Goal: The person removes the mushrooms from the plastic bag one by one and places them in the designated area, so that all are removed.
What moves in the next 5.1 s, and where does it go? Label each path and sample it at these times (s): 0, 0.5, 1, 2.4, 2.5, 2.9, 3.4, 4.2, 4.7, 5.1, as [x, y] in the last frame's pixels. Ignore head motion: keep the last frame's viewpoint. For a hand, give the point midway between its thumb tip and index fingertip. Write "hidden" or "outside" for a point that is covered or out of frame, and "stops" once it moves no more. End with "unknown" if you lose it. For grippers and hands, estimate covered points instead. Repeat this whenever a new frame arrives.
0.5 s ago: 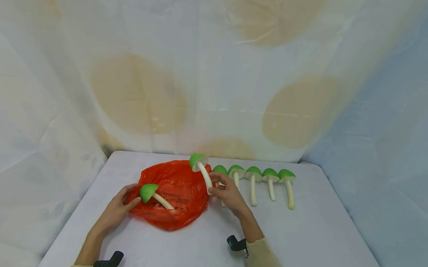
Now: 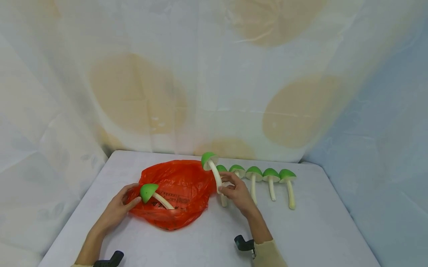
green-capped toy mushroom: [213, 168] [224, 169] [235, 168] [263, 168] [264, 168] [271, 169] [279, 170] [293, 169] [299, 171] [304, 173]
right hand: [220, 181] [230, 182] [240, 181] [265, 181] [267, 181] [274, 182] [283, 183] [296, 182] [303, 183] [308, 186]

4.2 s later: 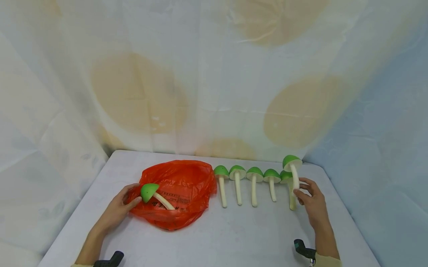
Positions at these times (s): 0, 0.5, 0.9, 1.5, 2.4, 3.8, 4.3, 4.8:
green-capped toy mushroom: [294, 170] [299, 171] [304, 174] [307, 180] [306, 183] stops
right hand: [297, 183] [304, 184] [309, 187] [310, 193] stops

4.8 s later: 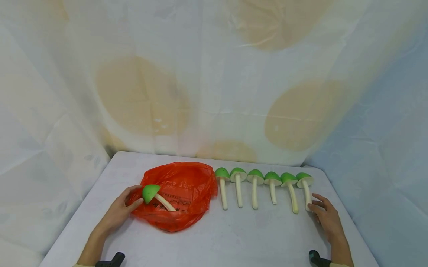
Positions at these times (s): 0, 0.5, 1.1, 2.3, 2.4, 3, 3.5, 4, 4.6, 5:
right hand: [312, 198] [311, 193] [300, 185] [252, 181] [249, 180] [220, 184] [205, 181] [189, 184] [176, 194] [177, 200]

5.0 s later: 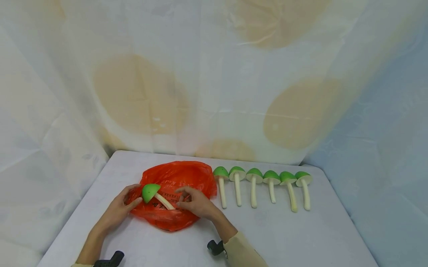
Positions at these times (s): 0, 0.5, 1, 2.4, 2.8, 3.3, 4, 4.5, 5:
green-capped toy mushroom: [156, 195] [156, 195] [157, 195] [157, 197] [157, 197] [161, 191] [165, 179] [170, 175] [176, 173]
right hand: [176, 199] [176, 206] [175, 209] [176, 211] [177, 209] [178, 204] [181, 195] [186, 192] [192, 190]

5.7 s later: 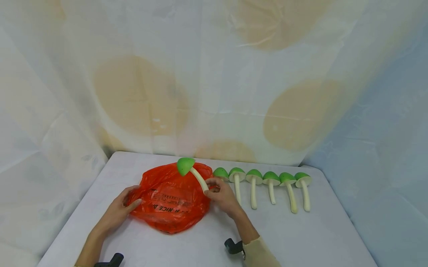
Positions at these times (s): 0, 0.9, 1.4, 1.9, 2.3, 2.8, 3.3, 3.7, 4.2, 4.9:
green-capped toy mushroom: [192, 170] [209, 170] [221, 169] [228, 170] [238, 169] [248, 169] [257, 171] [268, 173] [287, 172] [303, 177]
right hand: [205, 187] [221, 188] [231, 187] [238, 186] [247, 187] [255, 187] [264, 189] [274, 190] [289, 191] [305, 196]

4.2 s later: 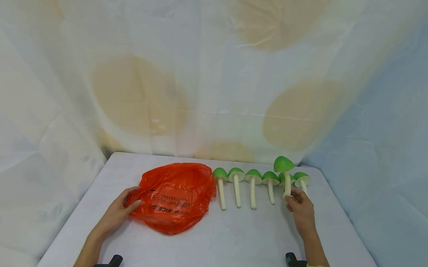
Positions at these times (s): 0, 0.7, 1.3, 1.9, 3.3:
green-capped toy mushroom: [286, 172] [302, 176] [314, 181] [328, 182] hidden
right hand: [288, 191] [304, 195] [316, 200] [328, 201] unknown

